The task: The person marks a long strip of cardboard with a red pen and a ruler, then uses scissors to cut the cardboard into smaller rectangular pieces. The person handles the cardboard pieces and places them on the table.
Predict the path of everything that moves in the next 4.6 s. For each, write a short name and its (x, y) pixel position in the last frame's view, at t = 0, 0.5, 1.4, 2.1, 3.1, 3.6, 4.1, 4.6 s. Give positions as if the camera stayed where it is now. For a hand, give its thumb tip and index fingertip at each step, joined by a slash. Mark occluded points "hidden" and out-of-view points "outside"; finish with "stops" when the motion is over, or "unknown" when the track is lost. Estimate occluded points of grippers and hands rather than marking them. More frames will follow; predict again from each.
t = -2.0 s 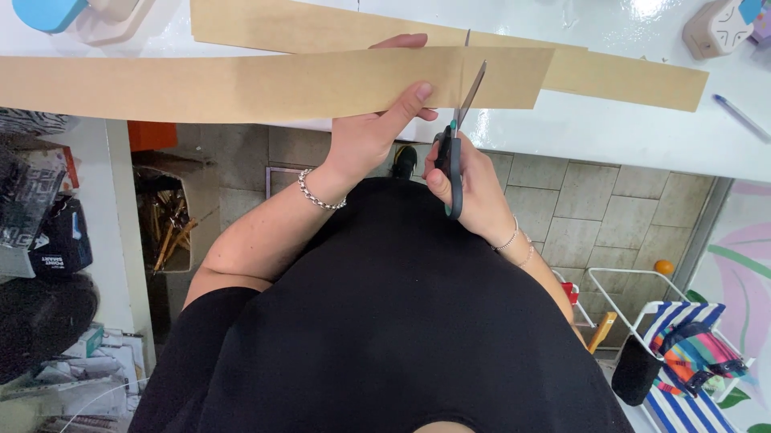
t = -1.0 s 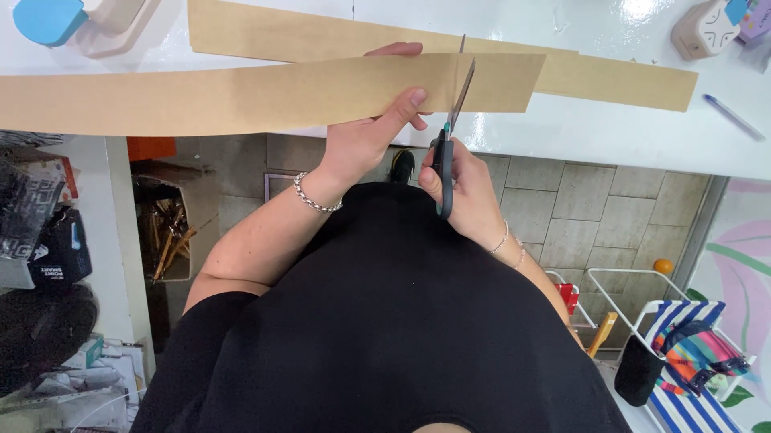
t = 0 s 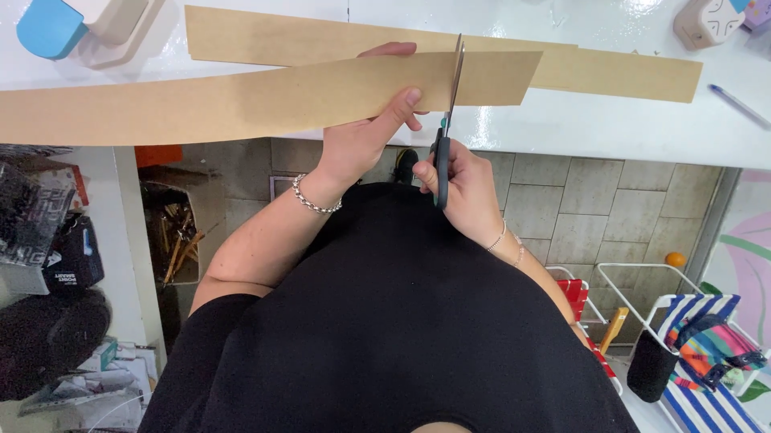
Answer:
black and teal scissors: (445, 126) (445, 126) (456, 111) (545, 69) (415, 159) (426, 130) stops
long brown cardboard strip: (253, 105) (252, 104) (221, 95) (252, 67) (209, 89) (224, 103) (230, 104) (232, 107)
left hand: (416, 92)/(410, 55) (417, 90)/(422, 89) (413, 82)/(405, 48) (399, 76)/(392, 43) (377, 59)/(364, 20) (401, 86)/(392, 49) stops
right hand: (416, 164)/(429, 172) (416, 162)/(428, 172) (422, 145)/(436, 160) (477, 94)/(485, 109) (398, 199)/(404, 187) (405, 174)/(406, 163) stops

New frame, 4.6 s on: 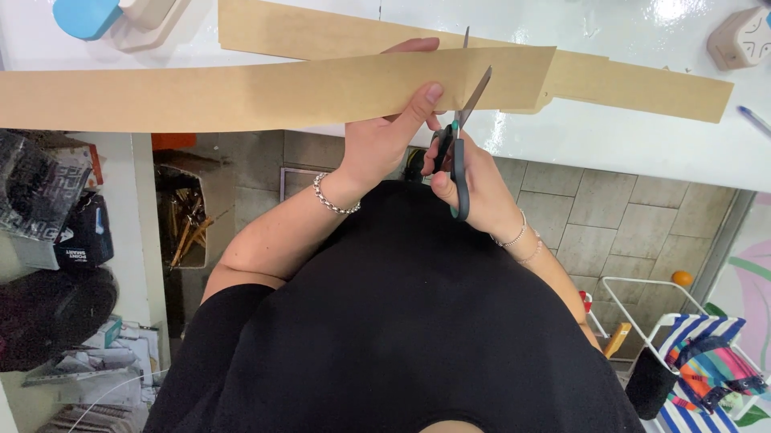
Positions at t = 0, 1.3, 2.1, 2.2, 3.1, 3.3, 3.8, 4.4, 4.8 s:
black and teal scissors: (457, 130) (458, 123) (459, 120) (459, 120) (460, 114) (459, 113) (509, 107) (547, 113) (453, 144)
long brown cardboard strip: (263, 97) (267, 89) (291, 86) (290, 88) (295, 77) (298, 76) (279, 82) (266, 84) (244, 89)
left hand: (438, 87)/(432, 50) (443, 82)/(436, 44) (449, 84)/(439, 46) (450, 84)/(440, 46) (450, 74)/(439, 37) (448, 73)/(438, 35) (451, 126)/(444, 82) (403, 79)/(391, 43) (408, 74)/(397, 32)
right hand: (436, 175)/(432, 160) (430, 158)/(441, 166) (430, 157)/(441, 168) (431, 156)/(440, 168) (429, 151)/(443, 165) (429, 149)/(445, 167) (452, 133)/(462, 136) (498, 144)/(483, 122) (431, 188)/(424, 169)

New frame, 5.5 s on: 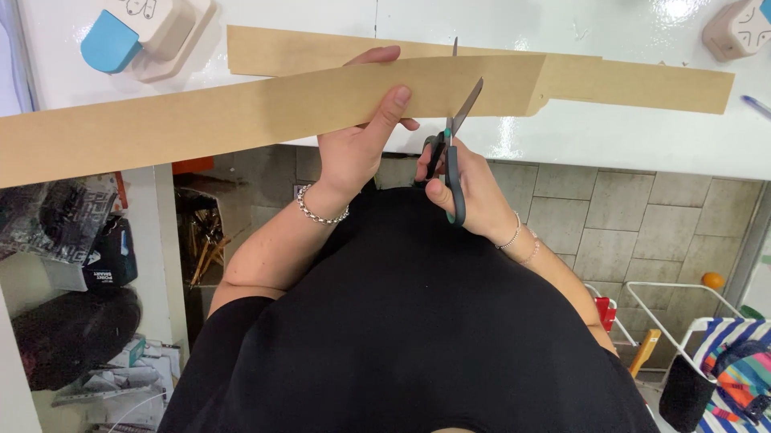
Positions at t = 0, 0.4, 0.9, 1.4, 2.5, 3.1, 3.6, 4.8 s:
black and teal scissors: (449, 137) (450, 136) (449, 134) (449, 131) (450, 124) (447, 124) (519, 105) (451, 163)
left hand: (402, 91)/(393, 57) (405, 94)/(398, 63) (406, 94)/(398, 63) (405, 90)/(395, 59) (408, 83)/(397, 53) (402, 86)/(390, 47) (421, 115)/(412, 74) (393, 97)/(381, 56)
right hand: (428, 182)/(424, 168) (427, 181)/(426, 173) (424, 176)/(431, 174) (422, 170)/(431, 175) (421, 161)/(435, 174) (419, 152)/(434, 177) (453, 125)/(454, 134) (429, 209)/(420, 181)

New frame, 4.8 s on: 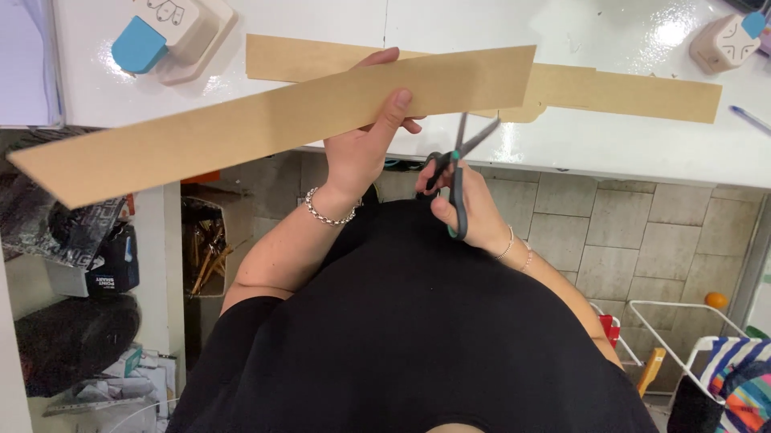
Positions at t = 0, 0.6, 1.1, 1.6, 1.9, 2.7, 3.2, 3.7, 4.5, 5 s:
black and teal scissors: (455, 159) (447, 147) (450, 149) (452, 142) (450, 142) (450, 144) (451, 142) (449, 135) (452, 133) (458, 133)
long brown cardboard strip: (283, 118) (277, 130) (283, 128) (286, 125) (284, 125) (285, 128) (281, 132) (282, 131) (305, 122) (320, 114)
left hand: (403, 94)/(392, 58) (411, 106)/(405, 74) (415, 107)/(409, 76) (415, 105)/(409, 73) (413, 106)/(406, 77) (413, 108)/(405, 77) (417, 107)/(410, 77) (416, 101)/(409, 70) (419, 100)/(412, 63) (426, 100)/(418, 65)
right hand: (435, 200)/(426, 179) (426, 188)/(424, 176) (431, 191)/(425, 173) (432, 185)/(426, 166) (430, 183)/(426, 165) (432, 185)/(426, 168) (429, 179)/(430, 172) (425, 173)/(434, 175) (424, 162)/(437, 178) (432, 157)/(444, 179)

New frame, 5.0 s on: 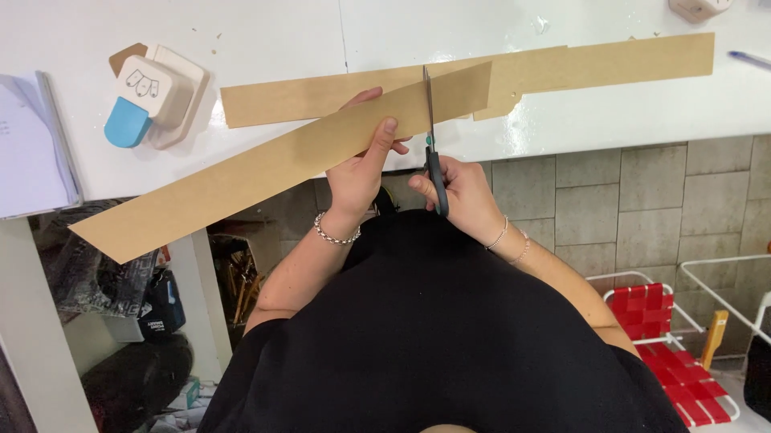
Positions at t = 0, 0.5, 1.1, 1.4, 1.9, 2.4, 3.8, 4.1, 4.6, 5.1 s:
black and teal scissors: (430, 144) (437, 138) (440, 134) (496, 109) (470, 147) (379, 182) (393, 151) (398, 147) (402, 145) (411, 144)
long brown cardboard strip: (289, 158) (289, 144) (286, 144) (306, 145) (292, 135) (271, 152) (281, 148) (284, 145) (288, 145) (296, 142)
left hand: (388, 123)/(374, 90) (401, 110)/(389, 86) (395, 119)/(382, 86) (405, 146)/(400, 110) (354, 127)/(343, 88) (340, 144)/(339, 116) (353, 128)/(350, 100) (356, 125)/(354, 99) (358, 124)/(355, 94) (369, 122)/(366, 95)
right hand: (408, 174)/(426, 191) (417, 169)/(439, 193) (414, 161)/(426, 182) (442, 145)/(448, 153) (441, 181)/(433, 161) (358, 220)/(369, 207) (370, 190)/(387, 186) (374, 183)/(393, 185) (379, 179)/(397, 187) (386, 179)/(404, 188)

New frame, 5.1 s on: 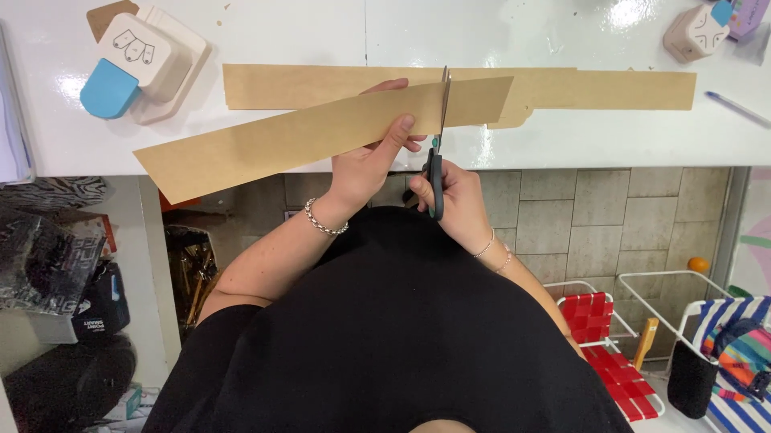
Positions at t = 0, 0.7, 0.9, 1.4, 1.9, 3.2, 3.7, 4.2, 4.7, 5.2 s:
black and teal scissors: (436, 146) (452, 140) (497, 122) (528, 118) (432, 160) (436, 152) (434, 154) (431, 151) (432, 147) (433, 142)
long brown cardboard strip: (325, 131) (326, 122) (338, 123) (360, 97) (364, 109) (369, 114) (367, 114) (366, 115) (367, 114) (369, 109)
left hand: (408, 119)/(404, 90) (426, 118)/(423, 96) (438, 139)/(427, 101) (396, 115)/(397, 104) (404, 119)/(397, 83) (409, 125)/(405, 96) (408, 126)/(404, 104) (408, 127)/(397, 89) (407, 122)/(396, 81) (409, 119)/(402, 89)
right hand: (410, 179)/(421, 189) (425, 165)/(435, 193) (441, 140)/(455, 165) (488, 137)/(471, 129) (407, 197)/(407, 180) (414, 194)/(410, 178) (412, 192)/(401, 166) (405, 181)/(410, 182) (405, 176)/(414, 186) (404, 172)/(416, 187)

